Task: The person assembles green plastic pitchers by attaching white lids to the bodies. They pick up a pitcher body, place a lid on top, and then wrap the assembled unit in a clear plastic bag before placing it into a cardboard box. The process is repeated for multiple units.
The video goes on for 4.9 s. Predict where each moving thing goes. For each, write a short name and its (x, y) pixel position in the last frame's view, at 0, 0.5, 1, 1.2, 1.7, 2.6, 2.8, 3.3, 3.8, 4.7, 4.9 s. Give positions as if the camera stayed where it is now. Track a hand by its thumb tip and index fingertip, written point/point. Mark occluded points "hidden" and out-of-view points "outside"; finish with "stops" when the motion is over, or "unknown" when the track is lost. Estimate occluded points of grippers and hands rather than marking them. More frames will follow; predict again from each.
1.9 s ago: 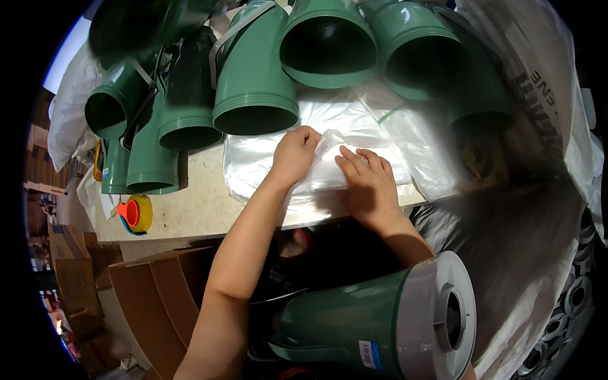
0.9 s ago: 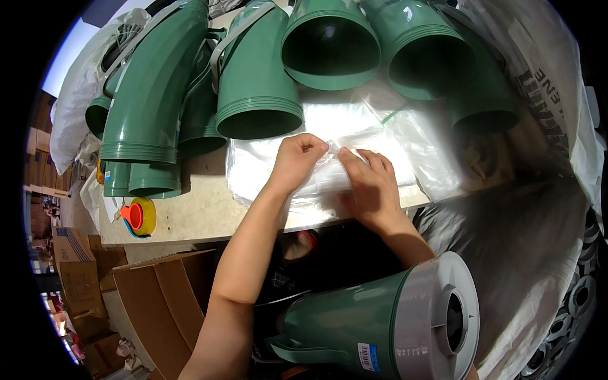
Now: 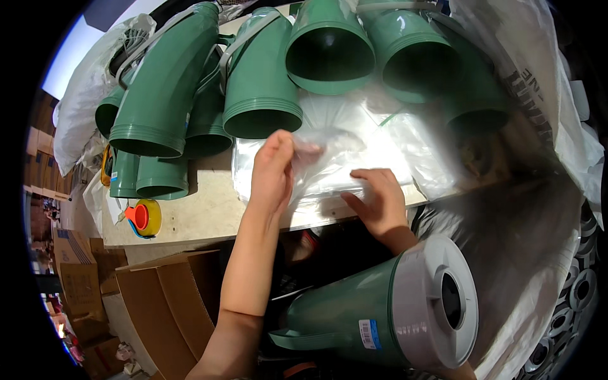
green pitcher with grey base: (378, 309) (378, 309) (378, 309) (376, 300) (173, 331) hidden hidden hidden hidden hidden hidden
clear plastic bag: (328, 160) (358, 200) (431, 241) (399, 256) (187, 324) hidden hidden hidden hidden hidden hidden
green pitcher body: (166, 84) (166, 84) (166, 84) (166, 84) (166, 84) (166, 84) (166, 84) (150, 133) (240, 222) (323, 311) (324, 314)
grey cup-shaped lid: hidden hidden hidden hidden hidden (564, 93) hidden outside (438, 243) hidden hidden
left hand: (288, 137)/(298, 145) (333, 241)/(345, 254) (358, 289)/(372, 290) (308, 351)/(308, 350) (283, 356)/(281, 350) (206, 332)/(204, 336) (157, 243)/(152, 231) (128, 265)/(109, 256) (157, 297)/(151, 278) (262, 287)/(248, 282) (270, 289)/(263, 274)
right hand: (351, 199)/(358, 174) (377, 209)/(377, 202) (470, 242)/(466, 229) (394, 281)/(393, 267) (237, 345)/(233, 338) (560, 108)/(577, 98) unknown

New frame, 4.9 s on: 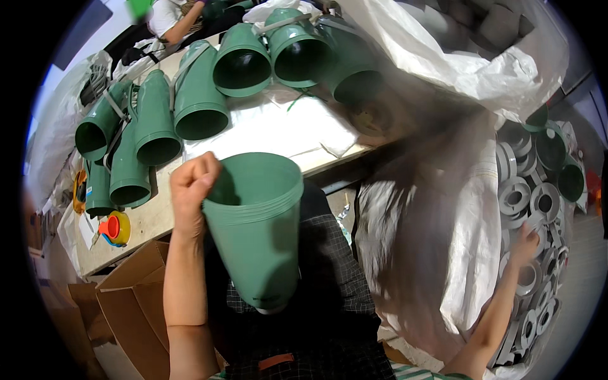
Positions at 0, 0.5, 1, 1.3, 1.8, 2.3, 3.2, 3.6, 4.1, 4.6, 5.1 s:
green pitcher body: (257, 228) (245, 249) (252, 258) (254, 253) (291, 254) (288, 253) (335, 248) (205, 233) (181, 315) hidden hidden
grey ring-shaped base cap: (532, 233) (258, 174) (261, 182) (278, 171) (363, 221) (362, 226) (379, 221) (143, 166) (168, 300) hidden hidden
clear plastic bag: hidden hidden hidden hidden (254, 140) (261, 135) (325, 194) (189, 233) (170, 309) hidden hidden
left hand: (206, 176)/(203, 182) (206, 207)/(217, 138) (256, 220)/(223, 187) (245, 166)/(249, 167) (260, 161)/(257, 163) (252, 120)/(259, 124) (284, 266)/(280, 265) (270, 335)/(267, 330) (162, 315)/(169, 308) (197, 312)/(202, 315) (170, 280)/(160, 274)
right hand: (525, 224)/(529, 233) (307, 193)/(306, 129) (262, 231)/(291, 177) (258, 205)/(269, 175) (404, 188)/(389, 203) (307, 155)/(310, 162) (366, 201)/(371, 197) (245, 295)/(236, 268) (251, 259)/(245, 254) (391, 146)/(390, 147) (387, 135)/(389, 133)

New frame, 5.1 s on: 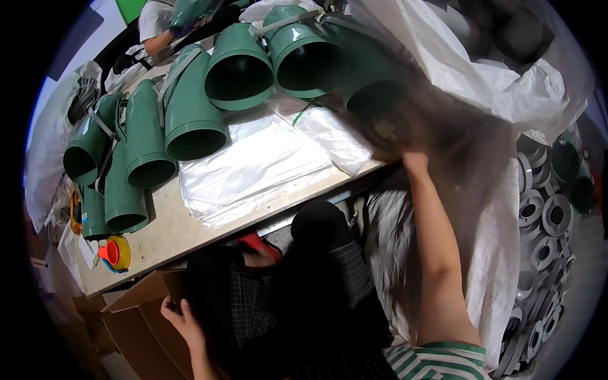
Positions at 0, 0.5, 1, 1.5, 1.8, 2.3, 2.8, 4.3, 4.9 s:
green popsicle on a stick: hidden (404, 322) (406, 348) (404, 329) (398, 329) (381, 318) (361, 293) (328, 290) hidden
small green popsicle piece: hidden hidden hidden hidden hidden hidden (328, 268) (319, 246) (301, 247)
left hand: (179, 302)/(169, 296) (187, 298)/(175, 294) (187, 300)/(177, 295) (184, 301)/(168, 297) (304, 314)/(306, 300) (317, 253)/(354, 240) (306, 257)/(341, 231) (305, 241)/(328, 224) (276, 239)/(310, 223)
right hand: (398, 141)/(399, 139) (393, 274)/(390, 269) (375, 327)/(381, 320) (371, 308)/(377, 303) (370, 307)/(374, 303) (373, 297)/(362, 299) (339, 287)/(344, 282) (335, 254)/(340, 252) (338, 308)/(339, 302)

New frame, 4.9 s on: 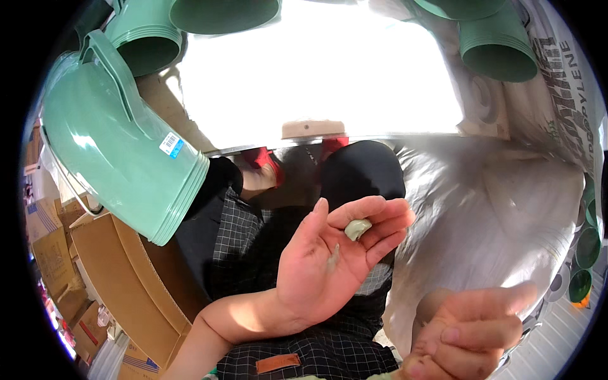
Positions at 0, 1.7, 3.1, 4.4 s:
small green popsicle piece: (357, 229) outside hidden hidden
green pitcher body: (119, 152) (119, 152) (119, 152) (60, 162)
left hand: (316, 197)/(386, 195) outside/(467, 359) (258, 283)/(259, 281) (117, 286)/(107, 261)
right hand: (405, 366)/(409, 358) (454, 191)/(463, 185) unknown

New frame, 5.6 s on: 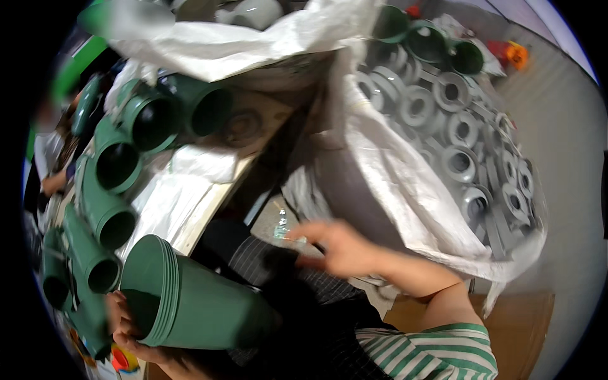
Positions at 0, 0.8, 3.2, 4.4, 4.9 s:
green pitcher body: (195, 302) (199, 296) (217, 280) stops
grey ring-shaped base cap: hidden (327, 93) (206, 211) stops
left hand: (110, 331)/(119, 333) (150, 296)/(135, 226) (162, 204)/(164, 209) (180, 203)/(186, 205) (173, 215)/(146, 207)
right hand: (307, 252)/(296, 233) (377, 87)/(354, 75) (207, 193)/(207, 200) (215, 203)/(214, 190) (205, 211)/(206, 211)

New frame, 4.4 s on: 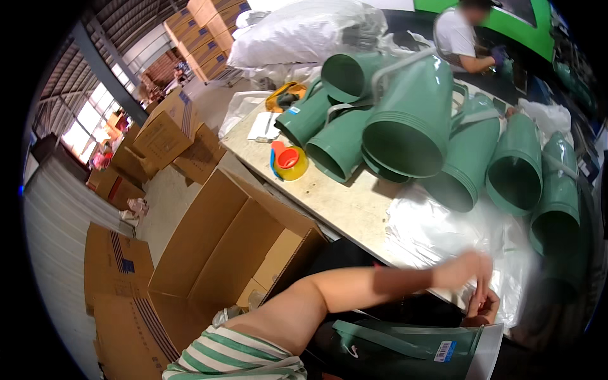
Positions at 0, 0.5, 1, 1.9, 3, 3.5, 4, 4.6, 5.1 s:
green pitcher body: (404, 350) (404, 350) (404, 350) (412, 369) (290, 261) (288, 259) hidden hidden hidden
grey ring-shaped base cap: (486, 352) (486, 352) (486, 352) outside (276, 239) hidden hidden hidden hidden
clear plastic bag: (465, 256) (470, 243) (471, 280) (482, 332) (291, 252) (290, 253) hidden hidden hidden
green pitcher body: (410, 119) (410, 119) (410, 119) (410, 119) (410, 119) (397, 104) (471, 374) (368, 324) (393, 283)
left hand: (482, 279)/(479, 284) (468, 269)/(479, 237) (462, 293)/(461, 300) outside (282, 238)/(294, 240) (278, 239)/(267, 223) (310, 275)/(314, 254) (319, 264)/(324, 254) (313, 238)/(329, 235)
right hand: (471, 296)/(483, 290) (468, 297)/(466, 296) (460, 302)/(462, 302) outside/(478, 378) (386, 323)/(384, 318) (402, 97)/(401, 93) (534, 372)/(528, 375) unknown

